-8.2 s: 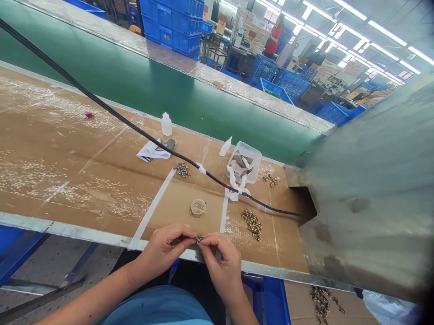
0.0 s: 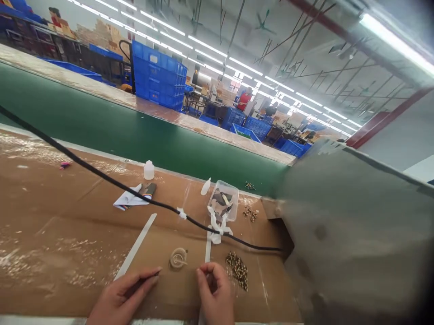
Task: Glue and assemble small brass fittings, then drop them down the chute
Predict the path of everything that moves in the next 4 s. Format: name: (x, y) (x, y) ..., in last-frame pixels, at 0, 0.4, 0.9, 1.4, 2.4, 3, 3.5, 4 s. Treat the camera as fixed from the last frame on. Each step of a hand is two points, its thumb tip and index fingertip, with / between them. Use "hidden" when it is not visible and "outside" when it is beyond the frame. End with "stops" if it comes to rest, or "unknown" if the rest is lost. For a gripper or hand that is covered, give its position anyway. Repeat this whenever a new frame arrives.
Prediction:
thin wooden glue stick: (183, 263) (183, 263) (183, 261) (187, 265) (174, 277) (175, 276) (178, 273) (185, 259)
small dark insert piece: (159, 272) (165, 271) (166, 273) (168, 273) (166, 278) stops
right hand: (201, 273)/(198, 277) (193, 271)/(196, 262) (189, 263)/(185, 264) (199, 263)/(196, 269) (186, 280)/(182, 288) (189, 278)/(183, 285) (194, 271)/(190, 281) (195, 263)/(191, 266)

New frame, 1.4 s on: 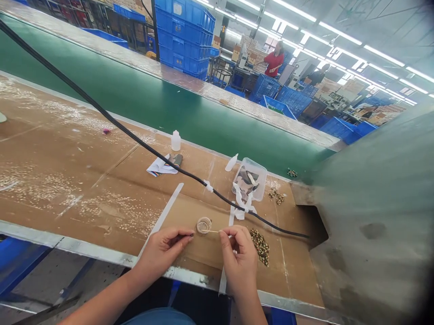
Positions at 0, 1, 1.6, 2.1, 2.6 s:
thin wooden glue stick: (214, 232) (201, 240) (202, 239) (204, 237) (210, 225)
right hand: (224, 232)/(220, 237) (212, 245)/(207, 250) (215, 243)/(209, 247) (219, 238)/(215, 246) (220, 231)/(215, 232)

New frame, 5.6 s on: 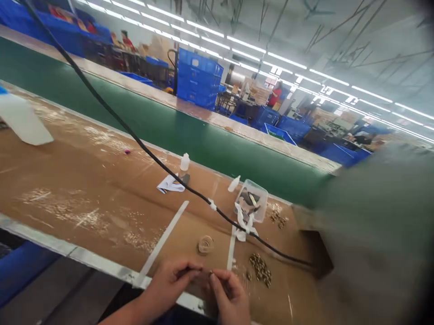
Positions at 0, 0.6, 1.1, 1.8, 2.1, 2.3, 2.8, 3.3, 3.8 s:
small dark insert piece: (201, 269) (203, 271) (204, 270) (204, 274) (203, 277) (203, 278) (202, 281) stops
small brass fitting: hidden (208, 272) (207, 272) (206, 275) (206, 276) (205, 277) (205, 281) stops
left hand: (201, 271)/(203, 273) (200, 274)/(203, 274) (198, 272)/(205, 274) (198, 273)/(203, 277) (197, 274)/(203, 279) (197, 275)/(203, 282) (198, 278)/(202, 286) stops

